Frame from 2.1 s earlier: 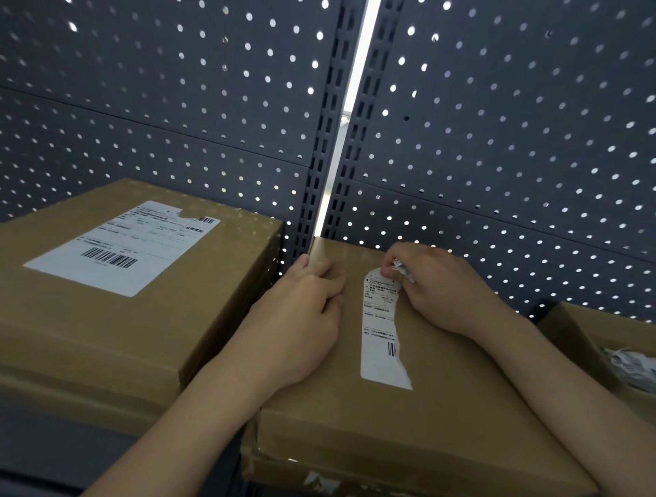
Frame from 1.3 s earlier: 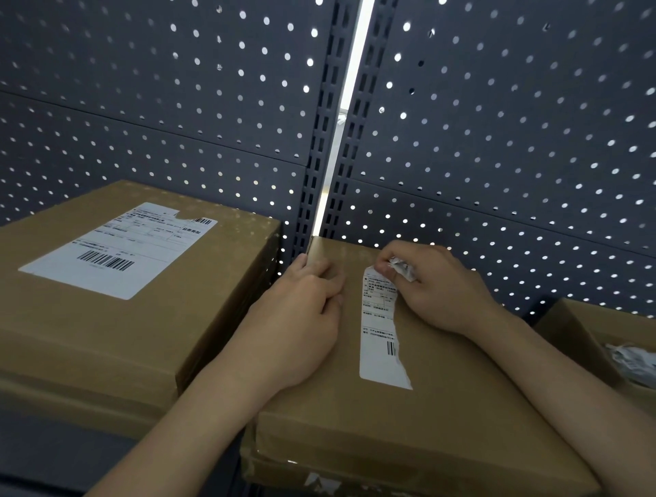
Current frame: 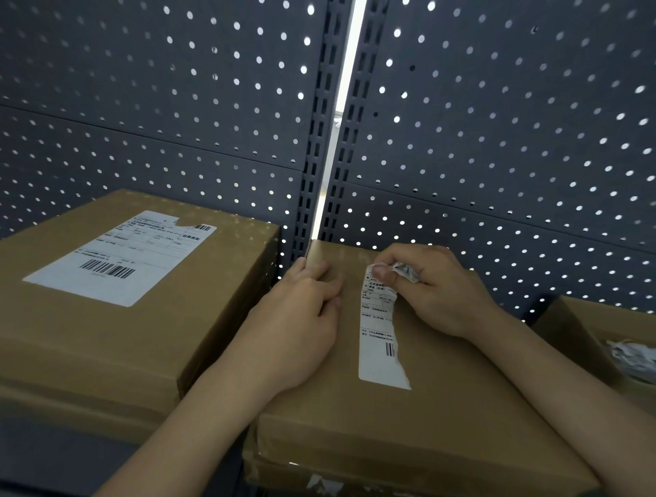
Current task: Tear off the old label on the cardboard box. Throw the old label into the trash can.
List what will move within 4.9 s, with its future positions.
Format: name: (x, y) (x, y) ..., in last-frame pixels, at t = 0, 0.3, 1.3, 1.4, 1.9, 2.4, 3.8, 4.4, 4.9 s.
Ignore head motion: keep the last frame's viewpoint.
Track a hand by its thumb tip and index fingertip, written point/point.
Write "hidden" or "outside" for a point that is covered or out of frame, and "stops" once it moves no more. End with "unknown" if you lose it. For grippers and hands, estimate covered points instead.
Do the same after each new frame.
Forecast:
torn white shipping label: (379, 324) (379, 325) (381, 336) (381, 338) (376, 332) (381, 333) (371, 351) (477, 301) (586, 303)
left hand: (339, 288)/(351, 265) (338, 288)/(353, 268) (337, 294)/(337, 303) (337, 295)/(337, 308) (333, 294)/(334, 300) (334, 294)/(335, 300) (337, 294)/(338, 282) (345, 297)/(338, 283) (522, 322)/(503, 326)
right hand: (374, 266)/(375, 279) (352, 294)/(379, 278) (353, 304)/(371, 296) (362, 299)/(380, 306) (401, 286)/(376, 306) (378, 311)/(377, 268) (374, 350)/(353, 335) (464, 306)/(478, 253) (615, 292)/(601, 271)

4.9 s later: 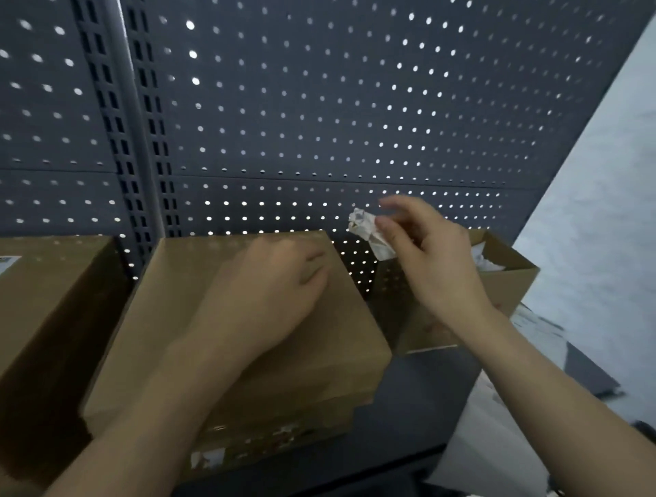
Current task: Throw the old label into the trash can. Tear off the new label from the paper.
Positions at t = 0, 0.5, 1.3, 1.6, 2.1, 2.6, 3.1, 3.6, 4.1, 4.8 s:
torn white shipping label: (369, 232) (457, 254) (446, 258) stops
intact white shipping label: hidden (524, 388) (524, 388) (524, 388) (528, 383) (531, 391) (527, 382) (542, 374) (593, 357) outside
white label backing paper: (497, 425) (497, 425) (510, 441) (509, 444) (505, 455) (512, 448) (523, 447) (519, 441) (530, 430) (525, 429)
left hand: (324, 259)/(320, 267) (495, 309)/(479, 311) (496, 422)/(472, 410) (496, 419)/(481, 401) (498, 419)/(491, 399) (510, 412)/(504, 377) (508, 411)/(517, 387) (488, 403)/(498, 379) (495, 411)/(479, 411) (500, 407)/(480, 415)
right hand: (381, 218)/(374, 205) (468, 250)/(471, 240) (477, 242)/(464, 253) (512, 272)/(500, 266) (493, 392)/(486, 387) (504, 394)/(497, 393) (530, 383)/(524, 393) (579, 354)/(568, 366) outside/(649, 336) outside

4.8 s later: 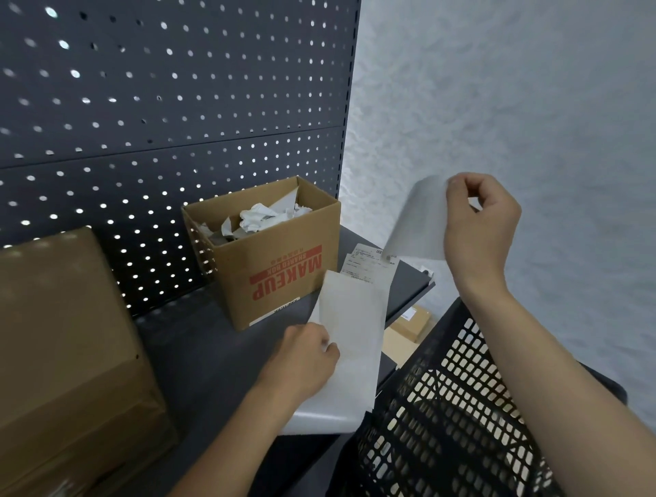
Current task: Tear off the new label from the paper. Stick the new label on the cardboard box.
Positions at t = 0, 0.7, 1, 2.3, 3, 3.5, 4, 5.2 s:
intact white shipping label: (422, 220) (334, 249) (274, 232) outside outside outside outside outside
white label backing paper: (346, 354) (145, 343) stops
left hand: (330, 342)/(318, 356) (303, 223)/(336, 232) (254, 240)/(279, 230) outside outside outside outside outside
right hand: (456, 181)/(443, 185) (336, 277)/(328, 277) (304, 272)/(301, 265) outside outside outside outside outside

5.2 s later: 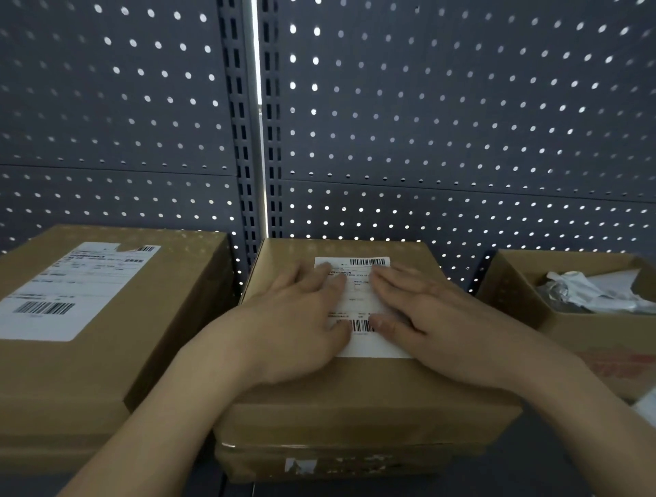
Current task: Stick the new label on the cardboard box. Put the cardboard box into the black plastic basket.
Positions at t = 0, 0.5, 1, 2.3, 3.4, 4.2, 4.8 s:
flat brown cardboard box: (359, 333) (359, 333) (359, 333) (359, 333) (359, 329) (392, 351) outside
intact white shipping label: (357, 305) (356, 309) (356, 312) (352, 308) outside stops
left hand: (348, 315)/(347, 263) (361, 300)/(345, 254) (341, 290)/(335, 249) (331, 298)/(323, 253) (299, 290)/(272, 256) (309, 295)/(307, 271) outside/(613, 476)
right hand: (373, 312)/(366, 264) (366, 297)/(359, 257) (362, 286)/(349, 253) (367, 309)/(352, 271) (424, 289)/(425, 297) (502, 312)/(480, 310) unknown

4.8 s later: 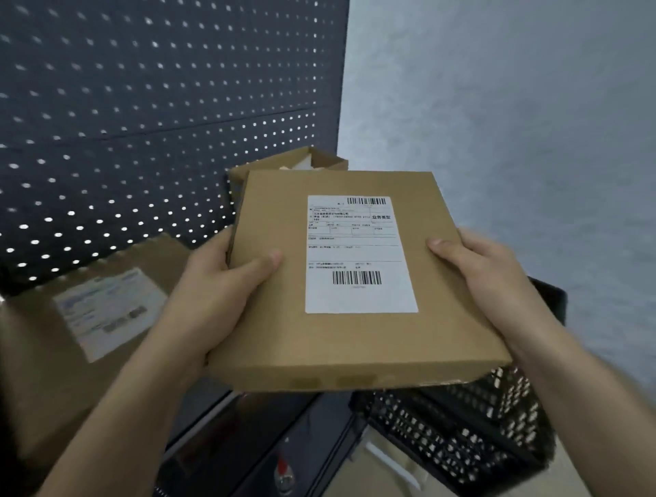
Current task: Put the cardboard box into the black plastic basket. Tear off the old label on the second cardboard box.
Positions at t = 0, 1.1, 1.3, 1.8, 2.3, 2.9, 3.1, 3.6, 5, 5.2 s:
flat brown cardboard box: (354, 277) (488, 318) (479, 322) (457, 357) (449, 374) (442, 376) (442, 376) (442, 376) hidden hidden
left hand: (275, 249)/(277, 233) (465, 285)/(448, 273) (457, 291)/(444, 283) (440, 329)/(423, 318) (428, 347)/(414, 334) (464, 300)/(458, 299) (471, 272)/(468, 274) (348, 273)/(339, 262) (63, 304)/(58, 295) (70, 304)/(55, 285)
right hand: (434, 236)/(418, 240) (536, 318)/(535, 320) (524, 325)/(529, 325) (496, 362)/(507, 368) (489, 383)/(495, 387) (497, 308)/(495, 314) (496, 269)/(497, 266) (387, 257)/(375, 246) (150, 263)/(146, 269) (142, 262)/(144, 268)

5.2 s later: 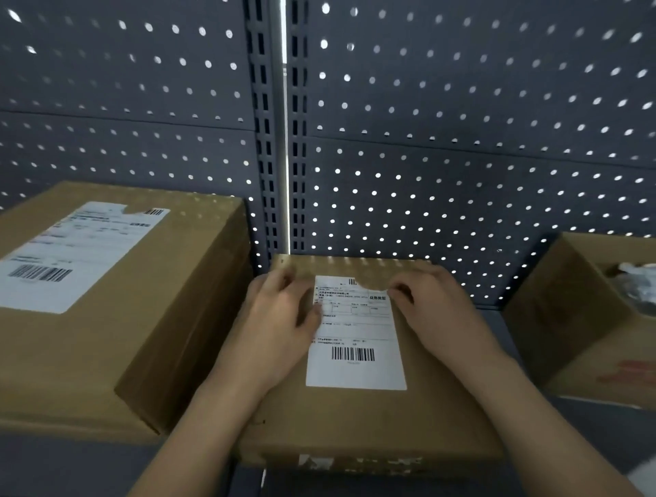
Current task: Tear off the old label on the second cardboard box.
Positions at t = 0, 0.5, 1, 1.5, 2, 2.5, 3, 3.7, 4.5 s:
left hand: (321, 301)/(321, 272) (322, 302)/(318, 277) (322, 302)/(317, 279) (318, 301)/(301, 266) stops
right hand: (393, 288)/(391, 294) (397, 297)/(391, 297) (403, 295)/(390, 293) (403, 292)/(392, 293) (405, 294)/(392, 291) (388, 288)/(389, 292) (391, 279)/(394, 279) (390, 284)/(388, 288) (387, 286)/(382, 282)

